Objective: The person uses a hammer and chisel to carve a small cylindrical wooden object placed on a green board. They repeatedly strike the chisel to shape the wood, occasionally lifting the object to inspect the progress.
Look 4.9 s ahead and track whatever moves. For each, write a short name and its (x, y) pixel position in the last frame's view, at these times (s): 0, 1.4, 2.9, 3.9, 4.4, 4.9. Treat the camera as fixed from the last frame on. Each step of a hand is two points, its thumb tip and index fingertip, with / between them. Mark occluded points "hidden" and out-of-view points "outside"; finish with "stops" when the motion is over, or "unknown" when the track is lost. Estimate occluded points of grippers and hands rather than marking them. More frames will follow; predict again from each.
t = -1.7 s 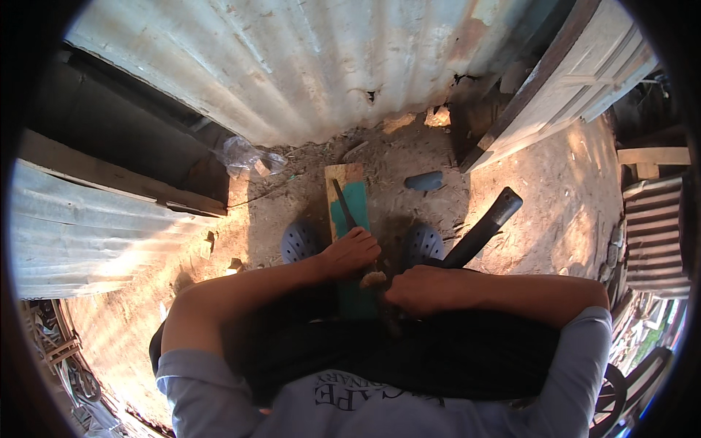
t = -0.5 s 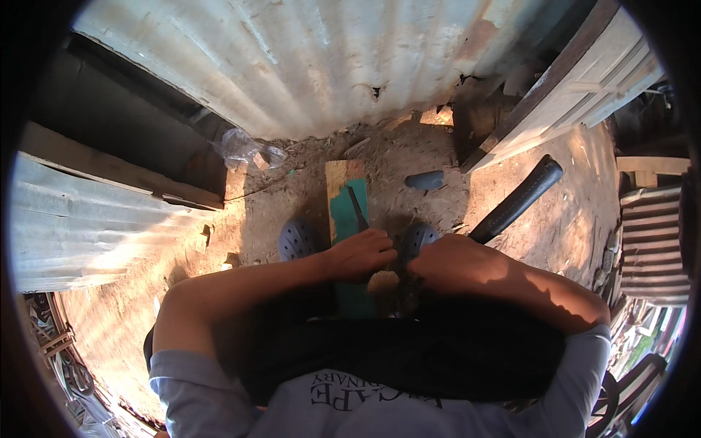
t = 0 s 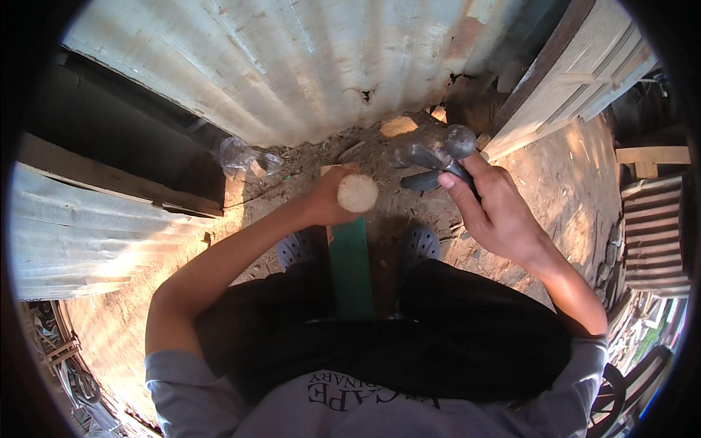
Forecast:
wooden-handled chisel: (354, 195) (365, 188) (359, 244) (362, 246) (360, 245) (356, 245)
black-handled ball-peen hammer: (467, 178) (431, 175) (448, 272) (433, 278) (455, 281) (452, 276)
left hand: (361, 209)/(359, 182) (377, 201)/(374, 171) (354, 282)/(371, 264) (358, 281)/(374, 264) (352, 282)/(371, 265) (347, 282)/(365, 265)
right hand: (444, 182)/(442, 160) (415, 178)/(427, 177) (407, 336)/(404, 330) (390, 339)/(398, 326) (409, 330)/(414, 319) (405, 330)/(406, 318)

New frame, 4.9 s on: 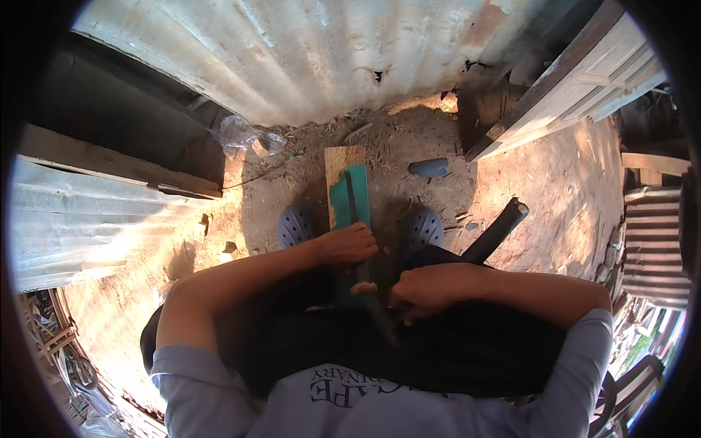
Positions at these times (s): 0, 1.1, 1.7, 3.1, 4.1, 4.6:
black-handled ball-peen hammer: (458, 268) (461, 261) (467, 256) (448, 260) (445, 257) (454, 255)
left hand: (347, 269)/(366, 252) (369, 255)/(376, 240) (360, 259)/(376, 242) (347, 265)/(370, 251) (346, 266)/(369, 252) (353, 256)/(373, 243)
right hand: (408, 322)/(409, 310) (395, 309)/(411, 294) (402, 312)/(416, 295) (399, 330)/(414, 307) (396, 335)/(410, 313) (398, 327)/(416, 308)

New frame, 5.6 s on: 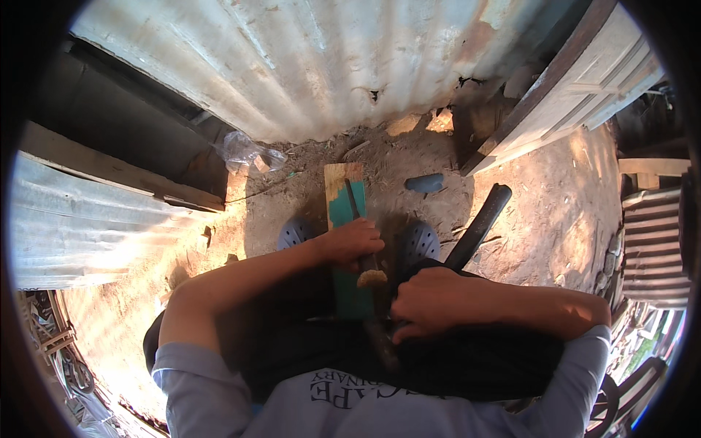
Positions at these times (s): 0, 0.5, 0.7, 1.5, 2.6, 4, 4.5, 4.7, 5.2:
black-handled ball-peen hammer: (449, 266) (458, 263) (464, 260) (463, 244) (453, 274) (440, 268) (444, 271) (443, 268) (457, 264)
left hand: (355, 264)/(372, 251) (360, 274)/(378, 262) (359, 265)/(375, 253) (373, 254)/(384, 239) (353, 277)/(373, 261) (348, 270)/(371, 256) (352, 278)/(374, 263) (361, 267)/(379, 252) (360, 266)/(374, 250)
right hand: (401, 330)/(415, 311) (402, 326)/(422, 310) (401, 322)/(417, 304) (434, 258)/(449, 242) (403, 337)/(416, 320) (397, 331)/(406, 315) (398, 336)/(407, 321) (396, 343)/(409, 325) (400, 328)/(417, 312)

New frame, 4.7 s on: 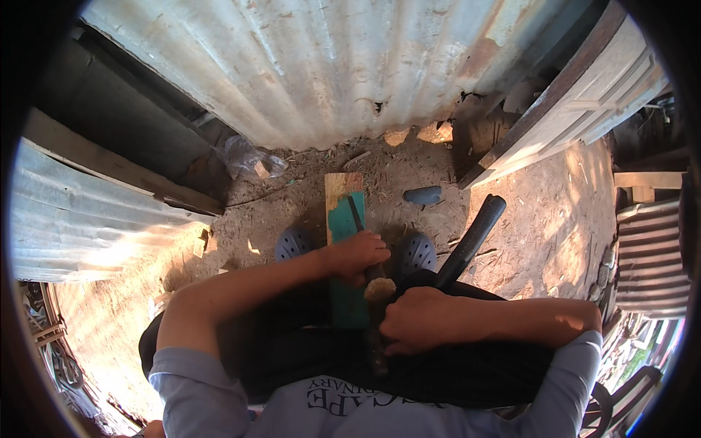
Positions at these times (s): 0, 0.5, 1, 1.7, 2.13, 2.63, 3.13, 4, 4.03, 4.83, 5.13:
black-handled ball-peen hammer: (441, 279) (456, 276) (443, 276) (447, 278) (449, 276) (448, 279) (444, 273) (447, 275) (447, 275) (441, 275) (442, 281)
right hand: (393, 352)/(406, 334) (398, 337)/(415, 322) (397, 334)/(409, 320) (402, 333)/(406, 318) (402, 335)/(411, 321) (396, 334)/(410, 319) (394, 327)/(410, 313) (400, 331)/(412, 320) (400, 331)/(412, 320) (394, 330)/(408, 322) (394, 340)/(408, 328)

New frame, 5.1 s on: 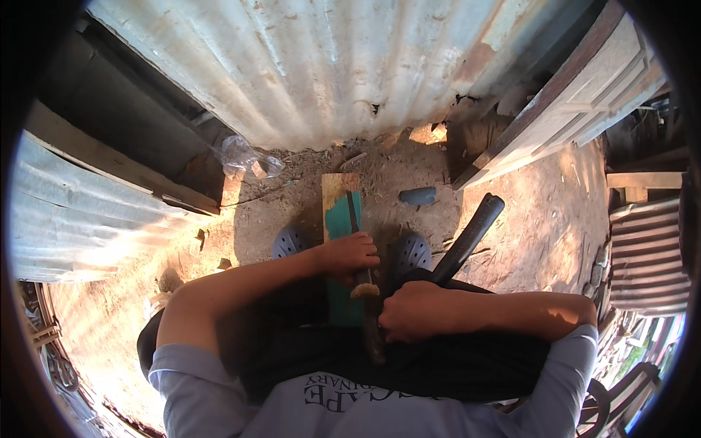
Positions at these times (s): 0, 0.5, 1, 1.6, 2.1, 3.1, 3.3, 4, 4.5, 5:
wooden-handled chisel: (358, 243) (359, 241) (356, 235) (360, 249) (359, 244) (358, 234) (363, 225) (332, 154) (331, 154) (341, 164)
black-handled ball-peen hammer: (438, 278) (449, 264) (440, 268) (446, 276) (446, 281) (442, 271) (448, 262) (464, 243) stops
left hand: (348, 277)/(369, 265) (352, 274)/(369, 260) (348, 269)/(365, 256) (352, 283)/(370, 271) (349, 277)/(368, 264) (354, 267)/(371, 254) (362, 256)/(375, 238) (350, 159)/(346, 157) (348, 167)/(345, 164) (354, 178)/(352, 174)
right hand: (392, 336)/(405, 324) (396, 323)/(412, 311) (395, 325)/(409, 312) (400, 334)/(410, 324) (393, 333)/(408, 320) (407, 316)/(411, 309) (420, 301)/(422, 291) (431, 259)/(430, 251) stops

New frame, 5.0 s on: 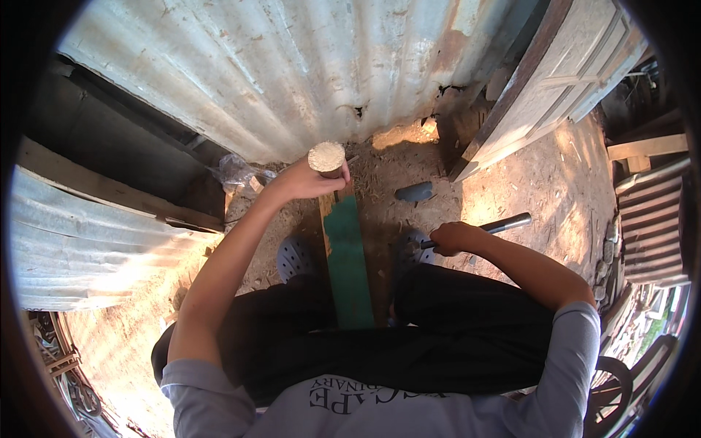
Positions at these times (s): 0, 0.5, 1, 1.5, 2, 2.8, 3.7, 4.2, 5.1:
left hand: (345, 183)/(343, 179) (352, 183)/(348, 179) (349, 177)/(345, 176) (349, 175)/(347, 172) (350, 173)/(346, 172) stops

